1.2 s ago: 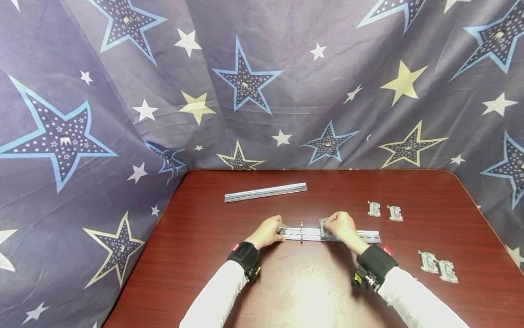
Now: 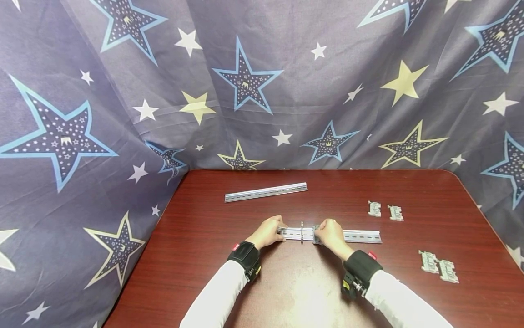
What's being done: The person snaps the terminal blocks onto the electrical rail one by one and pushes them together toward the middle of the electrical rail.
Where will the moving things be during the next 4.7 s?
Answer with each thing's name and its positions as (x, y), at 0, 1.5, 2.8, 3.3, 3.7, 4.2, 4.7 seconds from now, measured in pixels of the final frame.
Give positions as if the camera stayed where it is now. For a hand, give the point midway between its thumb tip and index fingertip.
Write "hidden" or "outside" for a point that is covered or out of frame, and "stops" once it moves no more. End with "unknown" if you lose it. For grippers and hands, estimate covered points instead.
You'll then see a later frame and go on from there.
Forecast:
right hand: (308, 232) (304, 226) (300, 225) (308, 220) (323, 215) (337, 209) (352, 206)

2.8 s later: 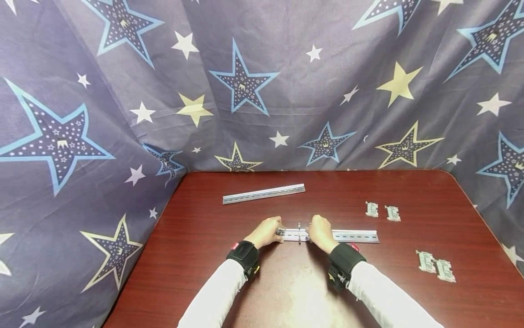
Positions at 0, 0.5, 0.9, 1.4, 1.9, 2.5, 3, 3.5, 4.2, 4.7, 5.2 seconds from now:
right hand: (298, 226) (306, 221) (320, 216) (335, 210) (349, 206) (366, 204) (377, 206) (380, 209) (383, 216) stops

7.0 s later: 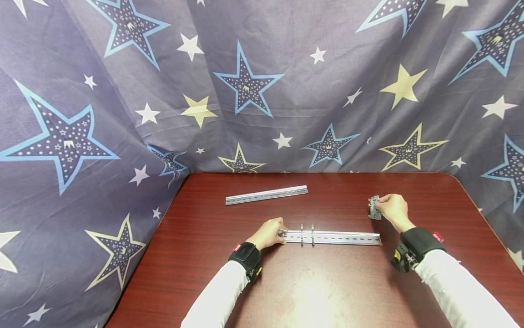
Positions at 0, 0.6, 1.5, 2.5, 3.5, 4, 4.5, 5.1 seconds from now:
gray terminal block: (374, 205) (366, 206) (350, 214) (338, 227) (331, 236) stops
right hand: (366, 203) (358, 206) (343, 214) (331, 227) (322, 235) stops

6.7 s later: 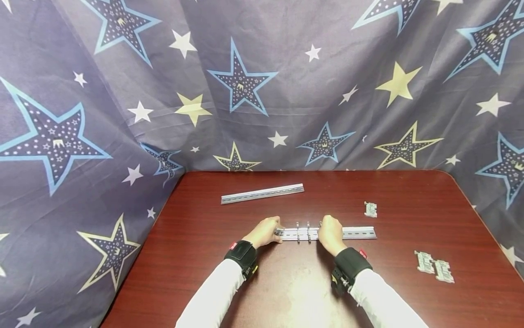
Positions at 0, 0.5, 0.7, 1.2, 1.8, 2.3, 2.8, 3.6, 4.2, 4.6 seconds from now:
left hand: (273, 235) (273, 235) (273, 234) (272, 235) (272, 234) (272, 235) (272, 235) (280, 227) (299, 223) (307, 226)
right hand: (312, 226) (311, 231) (311, 232) (322, 223) (340, 227) (346, 230) (347, 233) stops

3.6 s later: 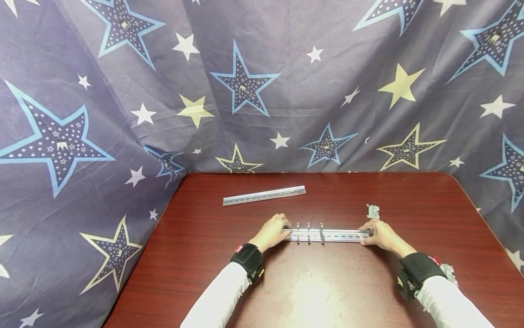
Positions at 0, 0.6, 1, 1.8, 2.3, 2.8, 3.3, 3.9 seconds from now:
left hand: (282, 229) (301, 225) (310, 228) (314, 232) (314, 231) (318, 231) stops

